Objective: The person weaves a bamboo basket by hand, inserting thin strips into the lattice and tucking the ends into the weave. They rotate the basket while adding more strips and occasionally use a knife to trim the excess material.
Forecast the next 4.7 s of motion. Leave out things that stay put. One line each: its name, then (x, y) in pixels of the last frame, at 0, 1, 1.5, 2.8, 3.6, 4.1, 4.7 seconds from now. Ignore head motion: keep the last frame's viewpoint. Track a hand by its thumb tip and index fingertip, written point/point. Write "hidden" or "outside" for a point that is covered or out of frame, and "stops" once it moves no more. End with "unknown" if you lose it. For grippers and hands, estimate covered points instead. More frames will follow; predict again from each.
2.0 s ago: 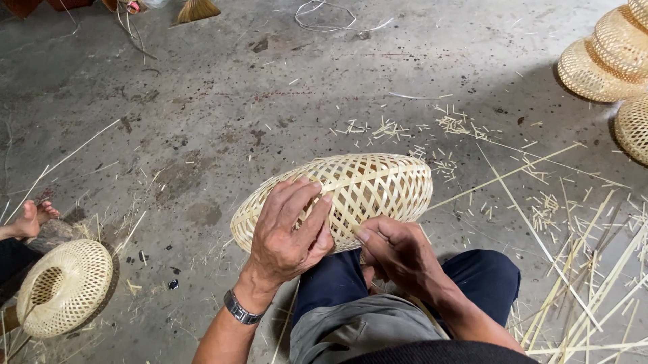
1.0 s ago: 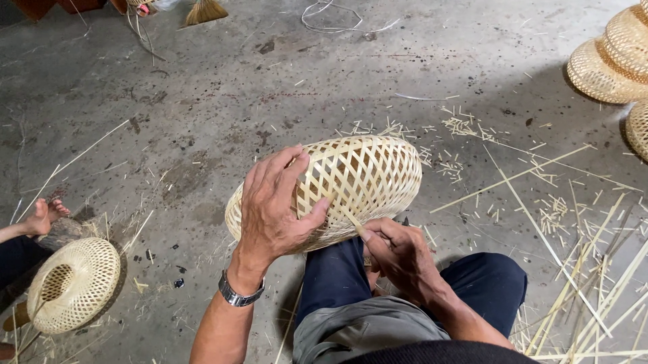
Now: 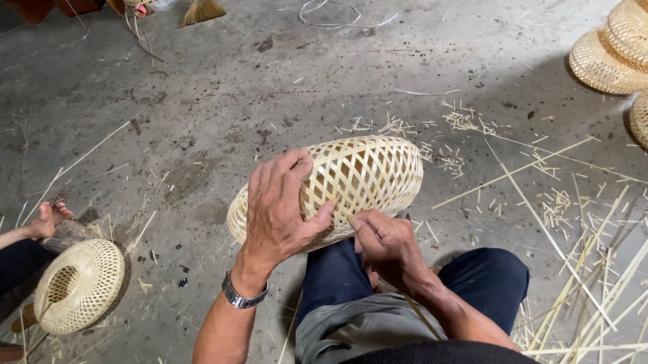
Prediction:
thin bamboo strip: (352, 220) (356, 221) (355, 223) (354, 224) (356, 222) (355, 231) (359, 235)
left hand: (329, 207)/(307, 161) (323, 203)/(315, 157) (333, 219)/(333, 206) (334, 225)/(337, 208) (334, 227)/(333, 211) (339, 211)/(306, 168) (346, 216)/(310, 173)
right hand: (357, 224)/(351, 231) (363, 224)/(358, 234) (361, 227)/(356, 236) (363, 230)/(360, 237) (365, 227)/(363, 242) (361, 232)/(363, 253) (362, 238)/(362, 252)

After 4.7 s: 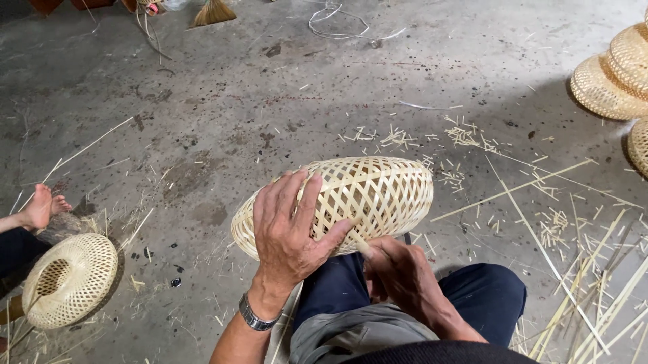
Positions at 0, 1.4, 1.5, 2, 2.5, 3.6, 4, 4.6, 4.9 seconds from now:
round woven bamboo basket: (333, 206) (337, 208) (337, 208) (337, 209) (337, 208) (341, 214) stops
thin bamboo strip: (361, 244) (367, 245) (367, 244) (366, 246) (366, 242) (368, 253) (366, 252) (369, 251) (388, 252)
left hand: (351, 224)/(318, 179) (352, 237)/(333, 208) (351, 237)/(334, 209) (349, 237)/(331, 208) (351, 236)/(330, 208) (351, 241)/(322, 179) (355, 246)/(327, 182) (352, 240)/(322, 182) (349, 253)/(331, 186)
right hand: (365, 246)/(363, 260) (373, 250)/(369, 258) (374, 249)/(369, 259) (375, 250)/(368, 260) (374, 248)/(369, 258) (374, 262)/(370, 272) (372, 255)/(367, 268) (377, 258)/(371, 272) (382, 259)/(384, 253)

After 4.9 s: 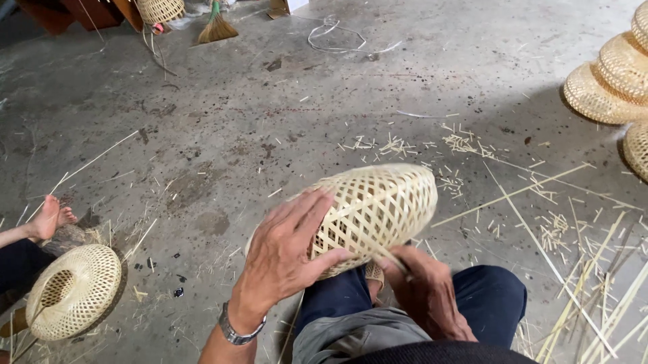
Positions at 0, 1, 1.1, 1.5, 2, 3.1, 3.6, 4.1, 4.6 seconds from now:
round woven bamboo basket: (342, 220) (347, 223) (346, 223) (343, 219) (339, 213) (335, 209) (335, 208) (334, 207) (332, 215)
thin bamboo strip: (387, 256) (365, 241) (364, 240) (359, 234) (368, 241) (357, 240) (357, 225) (374, 242) (368, 246)
left hand: (348, 256)/(329, 192) (366, 267)/(338, 208) (364, 266)/(336, 207) (355, 257)/(333, 198) (331, 234)/(314, 184) (327, 212)/(314, 182) (333, 211)/(317, 180) (326, 203)/(315, 173) (339, 216)/(320, 170)
right hand: (381, 263)/(384, 257) (372, 265)/(369, 241) (372, 258)/(367, 238) (367, 245)/(364, 226) (369, 252)/(378, 244) (367, 244)/(363, 255) (362, 236)/(363, 224) (359, 244)/(371, 232) (368, 256)/(375, 250)

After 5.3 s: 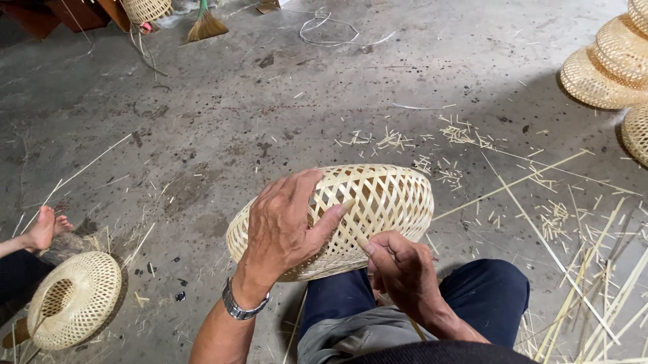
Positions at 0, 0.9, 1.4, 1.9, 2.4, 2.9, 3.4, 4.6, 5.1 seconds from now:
round woven bamboo basket: (330, 221) (335, 224) (334, 225) (337, 224) (334, 229) (337, 188) (331, 153) (353, 189) (352, 182)
thin bamboo strip: (363, 243) (368, 245) (368, 240) (368, 241) (377, 238) hidden hidden hidden hidden
left hand: (341, 208)/(317, 172) (354, 221)/(319, 176) (352, 223)/(307, 164) (349, 218)/(297, 157) (298, 180)/(307, 192) (323, 199)/(322, 171) (345, 208)/(309, 154) (347, 211)/(329, 178) (356, 213)/(332, 193)
right hand: (370, 245)/(370, 255) (373, 249)/(374, 260) (373, 244)/(373, 256) (376, 243)/(373, 253) (387, 243)/(383, 246) (414, 235)/(418, 214) (406, 233)/(424, 198) (414, 232)/(412, 205) (387, 243)/(405, 218)

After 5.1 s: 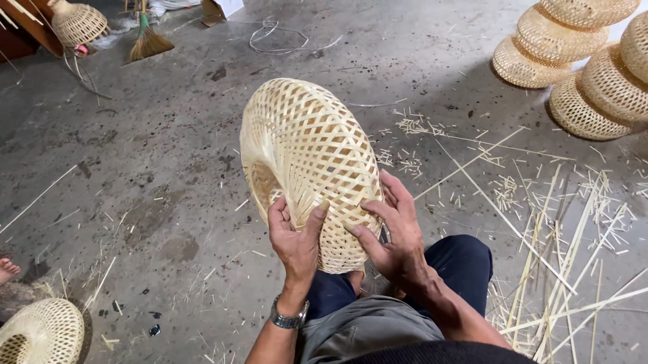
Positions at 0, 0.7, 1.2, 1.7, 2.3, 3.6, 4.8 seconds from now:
round woven bamboo basket: (313, 176) (312, 188) (287, 177) (283, 177) (292, 177) (294, 178) (294, 173)
left hand: (321, 206)/(295, 191) (320, 204)/(311, 196) (319, 211)/(307, 202) (316, 212)/(304, 204) (292, 196)/(284, 192) (292, 200)/(286, 192) (298, 192)/(289, 183)
right hand: (353, 230)/(366, 202) (356, 222)/(367, 211) (349, 219)/(360, 195) (345, 221)/(358, 199) (356, 225)/(382, 189) (346, 226)/(359, 195) (378, 203)/(378, 161)

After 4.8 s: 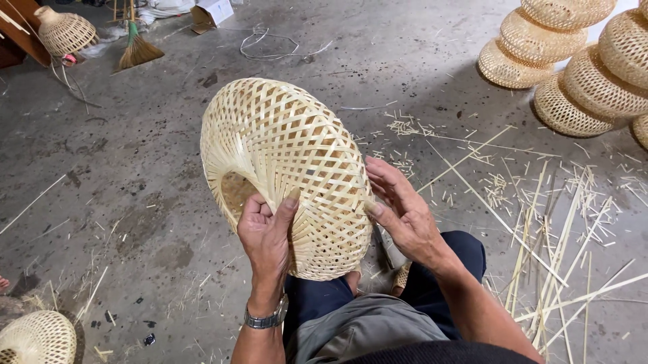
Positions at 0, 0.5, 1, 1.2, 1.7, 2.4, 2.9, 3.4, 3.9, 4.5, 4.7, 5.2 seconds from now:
round woven bamboo basket: (287, 179) (297, 184) (295, 177) (295, 180) (290, 179) (297, 186) (342, 196) (370, 187) (356, 168) (365, 213) (364, 215) (361, 200)
left hand: (291, 199)/(282, 190) (292, 197)/(288, 190) (300, 199)/(292, 190) (301, 199)/(292, 188) (300, 200)/(291, 190) (304, 199)/(299, 190) (351, 200)/(346, 194) (374, 193)/(372, 183) (352, 177)/(352, 165) (343, 197)/(350, 191) (344, 197)/(351, 196) (365, 269)/(355, 225)
right hand: (371, 206)/(369, 165) (367, 212)/(372, 168) (365, 212)/(376, 162) (364, 211)/(376, 164) (360, 210)/(375, 170) (361, 216)/(372, 174) (398, 226)/(414, 195) (416, 229)/(462, 156) (403, 229)/(411, 215) (410, 266)/(382, 244) (409, 282)/(376, 250) (399, 262)/(377, 223)

